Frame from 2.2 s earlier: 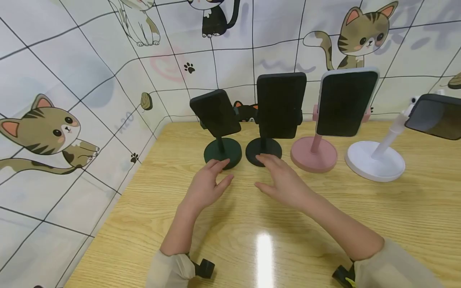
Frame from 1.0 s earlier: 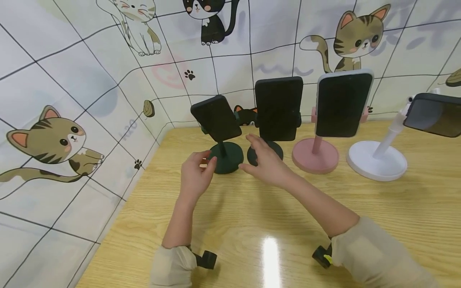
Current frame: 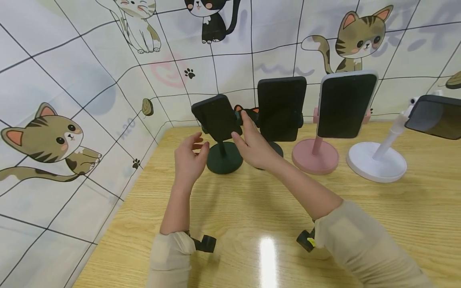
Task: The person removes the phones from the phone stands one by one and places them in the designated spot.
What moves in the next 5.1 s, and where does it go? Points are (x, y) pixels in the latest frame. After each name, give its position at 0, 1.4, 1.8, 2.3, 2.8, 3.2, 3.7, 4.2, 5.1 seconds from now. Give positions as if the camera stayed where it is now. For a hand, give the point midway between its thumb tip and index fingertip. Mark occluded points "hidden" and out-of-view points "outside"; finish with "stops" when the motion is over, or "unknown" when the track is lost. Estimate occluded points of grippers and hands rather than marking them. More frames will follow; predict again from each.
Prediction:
dark green phone stand: (223, 152) (222, 152) (222, 154) (224, 154) (224, 155) (226, 164) (238, 172) (265, 185) (302, 199)
black smartphone: (217, 118) (216, 122) (216, 128) (217, 133) (218, 136) (218, 140) (235, 147) (279, 160) (334, 171)
left hand: (207, 137) (213, 131) (214, 136) (215, 142) (216, 144) (216, 149) (231, 157) (265, 169) (311, 183)
right hand: (240, 121) (238, 120) (238, 125) (239, 133) (241, 134) (242, 137) (264, 148) (304, 162) (359, 178)

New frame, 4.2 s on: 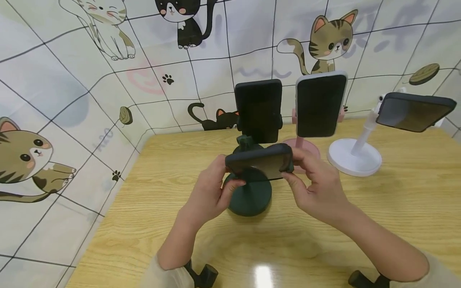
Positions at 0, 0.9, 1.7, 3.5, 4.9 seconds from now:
dark green phone stand: (249, 190) (286, 200) (287, 203) (283, 191) (277, 203)
black smartphone: (259, 163) (314, 171) (314, 177) (311, 171) (309, 175)
left hand: (246, 173) (293, 184) (291, 189) (302, 174) (302, 175)
right hand: (284, 164) (336, 176) (336, 183) (293, 187) (292, 171)

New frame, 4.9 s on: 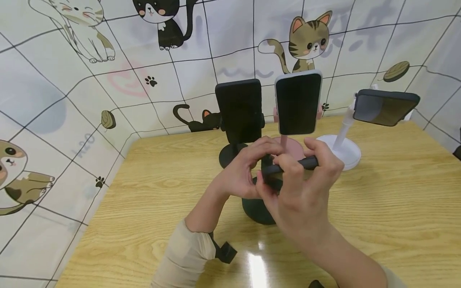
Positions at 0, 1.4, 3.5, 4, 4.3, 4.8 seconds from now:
dark green phone stand: (261, 200) (259, 202) (266, 181) (269, 192) stops
black smartphone: (290, 170) (290, 171) hidden hidden hidden (337, 204)
left hand: (284, 171) (286, 174) (286, 167) (287, 161) stops

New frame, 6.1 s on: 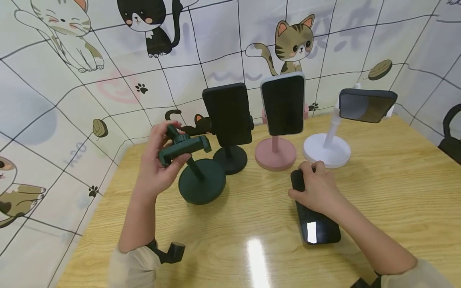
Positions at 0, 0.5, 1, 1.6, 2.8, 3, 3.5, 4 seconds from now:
dark green phone stand: (196, 170) (180, 158) (181, 157) (180, 159) (180, 157) (180, 157) (180, 158) (176, 154)
black smartphone: (314, 208) (312, 209) (308, 206) (304, 204) (305, 206) stops
left hand: (187, 140) (175, 127) stops
right hand: (299, 180) (297, 181) (292, 177) (289, 177) (291, 183) stops

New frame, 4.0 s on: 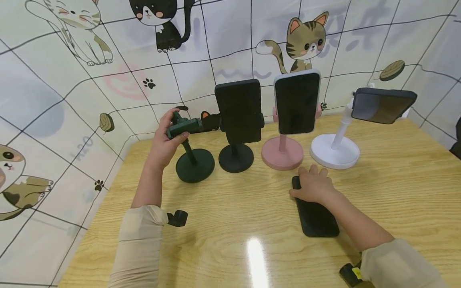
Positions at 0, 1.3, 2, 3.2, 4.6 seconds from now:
large black smartphone: (239, 111) (239, 111) (239, 111) (239, 111) (241, 127)
left hand: (186, 121) (203, 154) (226, 145) (232, 120) (232, 134)
right hand: (298, 182) (291, 181) (267, 147) (259, 113) (263, 135)

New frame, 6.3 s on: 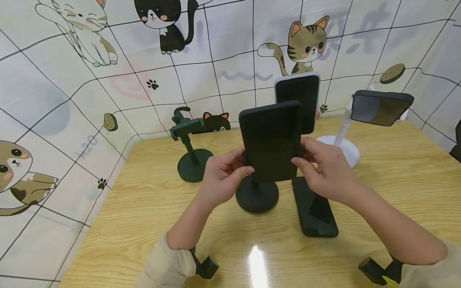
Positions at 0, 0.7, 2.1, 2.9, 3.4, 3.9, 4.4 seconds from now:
large black smartphone: (272, 142) (285, 156) (287, 158) (287, 151) (287, 153) (286, 154) (286, 158)
left hand: (256, 159) (266, 171) (261, 164) (273, 168) (273, 172) (272, 175) (271, 177)
right hand: (297, 156) (300, 167) (300, 162) (266, 143) (270, 145) (269, 147) (269, 150)

